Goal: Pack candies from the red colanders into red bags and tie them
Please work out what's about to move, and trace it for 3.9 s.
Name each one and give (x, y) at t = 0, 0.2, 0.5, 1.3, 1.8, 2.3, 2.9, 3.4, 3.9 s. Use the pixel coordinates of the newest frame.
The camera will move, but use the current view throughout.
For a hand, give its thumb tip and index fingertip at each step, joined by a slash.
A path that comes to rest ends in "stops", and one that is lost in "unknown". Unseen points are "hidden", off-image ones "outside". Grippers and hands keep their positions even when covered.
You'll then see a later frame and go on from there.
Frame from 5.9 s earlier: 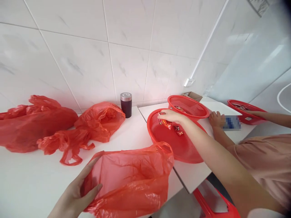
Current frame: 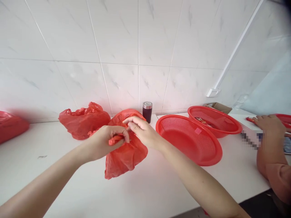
red plastic bag: (125, 154) (130, 153) (131, 156) (130, 168) (133, 159) (134, 159) (134, 162) (133, 160) (128, 163)
left hand: (122, 140)/(126, 144) (119, 133)/(128, 130) unknown
right hand: (130, 123)/(124, 125) (128, 128)/(124, 133) (146, 126)/(151, 135) (136, 156)/(137, 154) (142, 145)/(143, 147) (143, 145)/(144, 146) (140, 152)/(140, 149) (142, 150)/(142, 151) (144, 143)/(148, 150)

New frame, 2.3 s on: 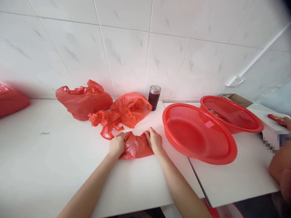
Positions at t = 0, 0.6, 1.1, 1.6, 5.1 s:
red plastic bag: (136, 147) (136, 149) (135, 148) (130, 151) outside
red plastic bag: (105, 121) (105, 121) (105, 121) (105, 121) (101, 131)
left hand: (125, 139)/(130, 133) (127, 141)/(132, 135) (124, 133)/(127, 137) (92, 149)/(98, 157) (90, 113)/(95, 121)
right hand: (146, 132)/(147, 134) (143, 140)/(143, 137) (145, 137)/(145, 138) (148, 132)/(152, 139) (190, 164)/(198, 157)

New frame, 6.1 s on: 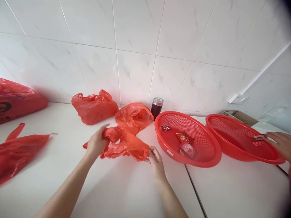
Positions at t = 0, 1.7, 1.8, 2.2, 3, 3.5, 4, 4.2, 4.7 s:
red plastic bag: (125, 145) (129, 172) (129, 174) (133, 182) (135, 193) (124, 202) (135, 186) (133, 186) (145, 192)
right hand: (148, 151)/(144, 153) (165, 161)/(163, 165) (166, 162)/(165, 165) (150, 172)/(147, 163) (159, 165)/(162, 161) (152, 209)/(142, 198) (151, 183)/(144, 181) (154, 201)/(145, 180) (172, 156)/(165, 146)

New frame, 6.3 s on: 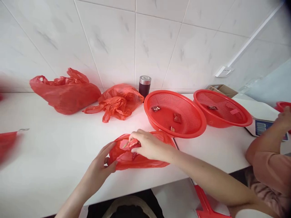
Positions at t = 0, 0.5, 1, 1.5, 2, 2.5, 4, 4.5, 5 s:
red plastic bag: (139, 153) (136, 153) (137, 152) (136, 152) (137, 153) (137, 152) (110, 164) (102, 163) (103, 166)
red and gold candy packet: (135, 144) (139, 144) (139, 144) (139, 144) (139, 144) (139, 144) (133, 152) hidden hidden
small red candy packet: (177, 118) (177, 118) (173, 126) (165, 125) (163, 117) (159, 106) hidden hidden hidden
left hand: (118, 157)/(118, 142) (113, 165)/(115, 143) (111, 159)/(108, 141) (110, 158)/(105, 140) (106, 160)/(100, 142) (101, 159)/(99, 152) unknown
right hand: (134, 149)/(130, 144) (143, 147)/(138, 135) (176, 134)/(173, 129) (166, 134)/(164, 128) (156, 112)/(156, 108) (154, 112)/(152, 110) (166, 125)/(183, 135) (178, 95)/(184, 103) (100, 108)/(111, 100)

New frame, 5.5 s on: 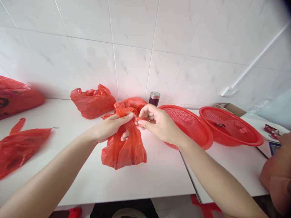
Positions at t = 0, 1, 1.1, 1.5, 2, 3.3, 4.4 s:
red plastic bag: (124, 145) (127, 146) (126, 144) (125, 155) (128, 145) (124, 147) (123, 146)
left hand: (135, 114)/(134, 129) (125, 132)/(133, 127) (124, 132)/(130, 126) (122, 134)/(129, 126) (104, 148)/(109, 147) (115, 132)/(117, 136) (117, 132)/(118, 134)
right hand: (139, 124)/(143, 121) (139, 125)/(137, 127) (136, 124)/(133, 125) (134, 122)/(132, 125) (150, 118)/(148, 121) (128, 142)/(130, 135) (136, 138)/(133, 138)

